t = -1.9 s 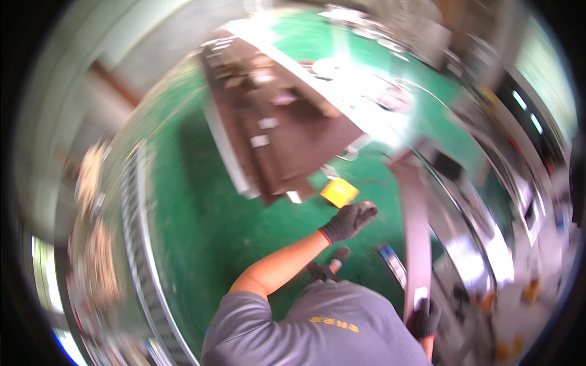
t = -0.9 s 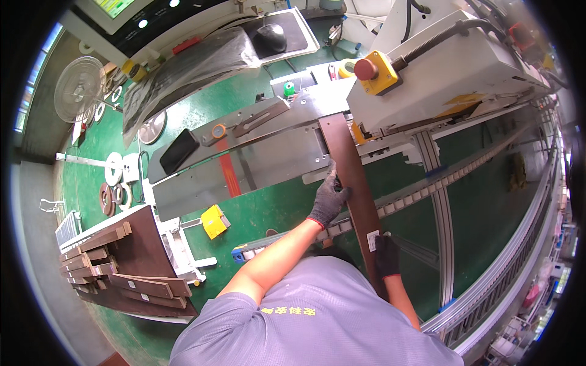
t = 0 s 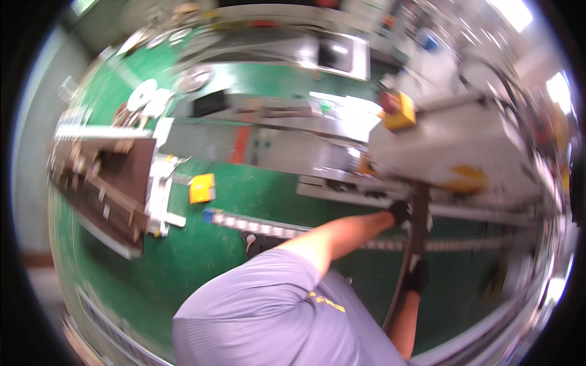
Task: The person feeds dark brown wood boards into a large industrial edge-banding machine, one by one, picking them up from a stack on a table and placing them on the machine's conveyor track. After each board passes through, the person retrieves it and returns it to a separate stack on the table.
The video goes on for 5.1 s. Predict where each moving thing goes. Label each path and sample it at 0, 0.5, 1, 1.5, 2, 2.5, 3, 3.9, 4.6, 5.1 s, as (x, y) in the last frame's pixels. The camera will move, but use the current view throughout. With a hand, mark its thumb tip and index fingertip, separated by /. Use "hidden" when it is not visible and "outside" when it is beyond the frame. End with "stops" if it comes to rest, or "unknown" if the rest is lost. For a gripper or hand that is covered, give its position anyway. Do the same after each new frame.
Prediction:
dark brown wood board: (110, 194) (110, 194) (110, 194) (112, 201) (126, 205) (185, 209) (326, 239) (332, 195) (390, 239) (428, 251)
left hand: (408, 217)/(409, 199) (148, 195)/(132, 199) (149, 215)/(138, 224) (152, 203)/(133, 212) (167, 205)/(161, 200) (135, 190)/(140, 183) (320, 214)/(313, 189) (328, 210)/(330, 186) (372, 212)/(375, 209) (392, 202)/(401, 201)
right hand: (413, 262)/(418, 261) (314, 227)/(325, 208) (224, 203)/(213, 180) (173, 203)/(171, 189) (158, 208)/(164, 204) (269, 221)/(285, 209) (339, 268)/(341, 263) (325, 220)/(345, 207) (374, 218)/(388, 210) (410, 210)/(430, 201)

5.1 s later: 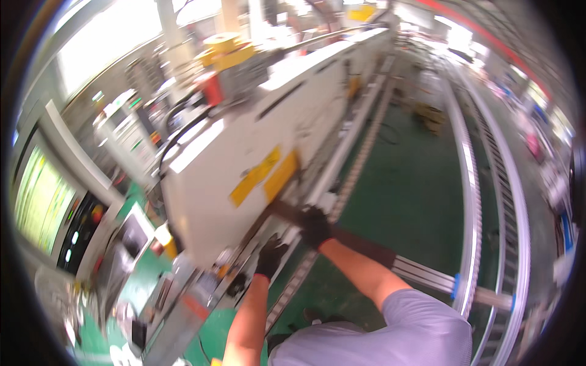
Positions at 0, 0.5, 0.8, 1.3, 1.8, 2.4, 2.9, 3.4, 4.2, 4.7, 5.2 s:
left hand: (282, 249)/(285, 241) outside outside outside outside unknown
right hand: (299, 234)/(300, 212) (245, 338)/(225, 327) outside outside outside outside outside outside outside outside outside/(208, 364)

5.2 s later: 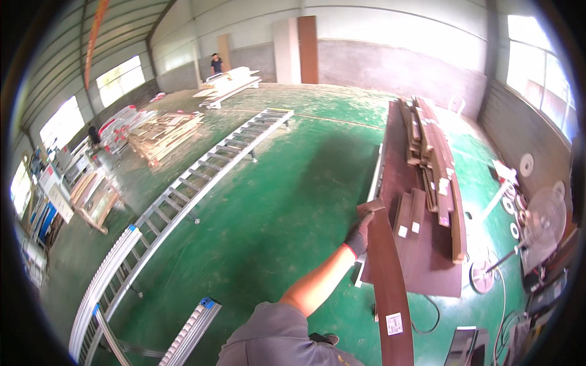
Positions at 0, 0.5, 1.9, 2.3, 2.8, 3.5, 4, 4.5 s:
long dark brown wood board: (392, 302) outside outside hidden hidden hidden hidden hidden
dark brown wood board: (415, 232) (415, 232) (415, 232) hidden hidden (410, 228) (421, 248) (434, 317)
left hand: (374, 215)/(379, 217) outside unknown

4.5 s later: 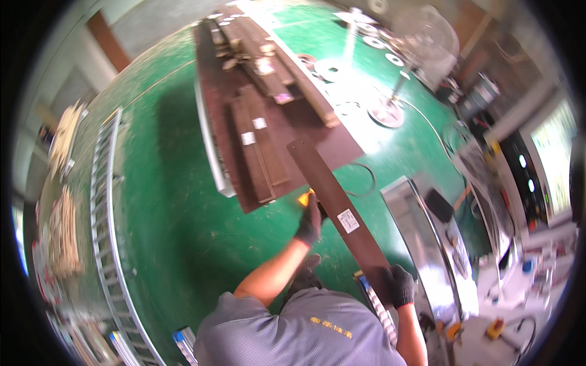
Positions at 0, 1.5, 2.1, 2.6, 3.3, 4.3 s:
dark brown wood board: (344, 215) (448, 336) (448, 363) outside hidden hidden
left hand: (316, 195)/(328, 195) (413, 335)/(426, 319) (424, 358)/(426, 351) (420, 358)/(422, 353) (237, 290)/(236, 291) (288, 293)/(285, 293)
right hand: (384, 270)/(388, 274) (402, 338)/(421, 339) (409, 358)/(426, 359) (418, 356)/(428, 356) (372, 267)/(378, 261) (370, 267)/(377, 257)

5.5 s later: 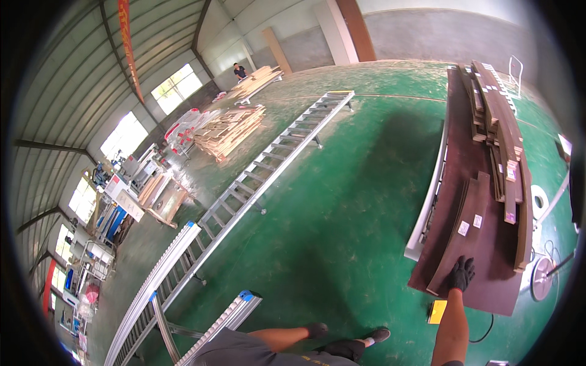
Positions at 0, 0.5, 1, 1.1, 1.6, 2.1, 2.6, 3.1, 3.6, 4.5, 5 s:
dark brown wood board: (476, 231) (472, 249) (474, 315) (454, 338) hidden hidden hidden hidden hidden hidden hidden
narrow dark brown wood board: (460, 235) (460, 235) (460, 235) (460, 235) (460, 235) (460, 235) (460, 235) hidden hidden (453, 229) (492, 287)
left hand: (327, 335)/(324, 336) (340, 342)/(338, 340) (424, 338)/(419, 342) (436, 326)/(438, 329) outside unknown
right hand: (456, 264)/(464, 257) (451, 295)/(466, 283) outside/(463, 357) outside outside unknown

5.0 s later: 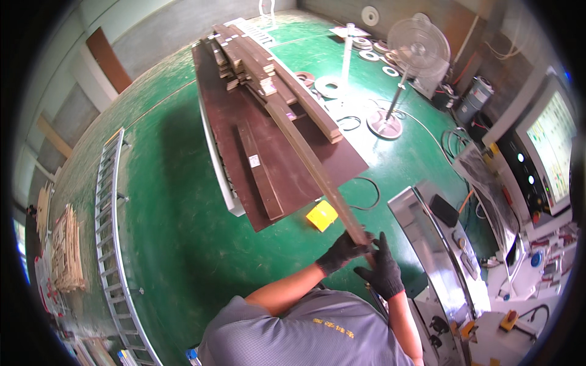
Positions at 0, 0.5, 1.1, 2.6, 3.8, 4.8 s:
narrow dark brown wood board: (316, 169) (422, 297) (429, 339) outside hidden hidden
narrow dark brown wood board: (258, 169) (258, 169) (258, 169) hidden (244, 165) (421, 294)
left hand: (366, 247)/(366, 231) (422, 295)/(440, 271) (435, 326)/(430, 324) (435, 362)/(443, 354) (254, 185)/(243, 182) (412, 294)/(413, 290)
right hand: (361, 270)/(384, 234) (389, 361)/(398, 351) (406, 340)/(427, 338) outside/(443, 365) (400, 320)/(417, 318) (352, 348)/(385, 347)

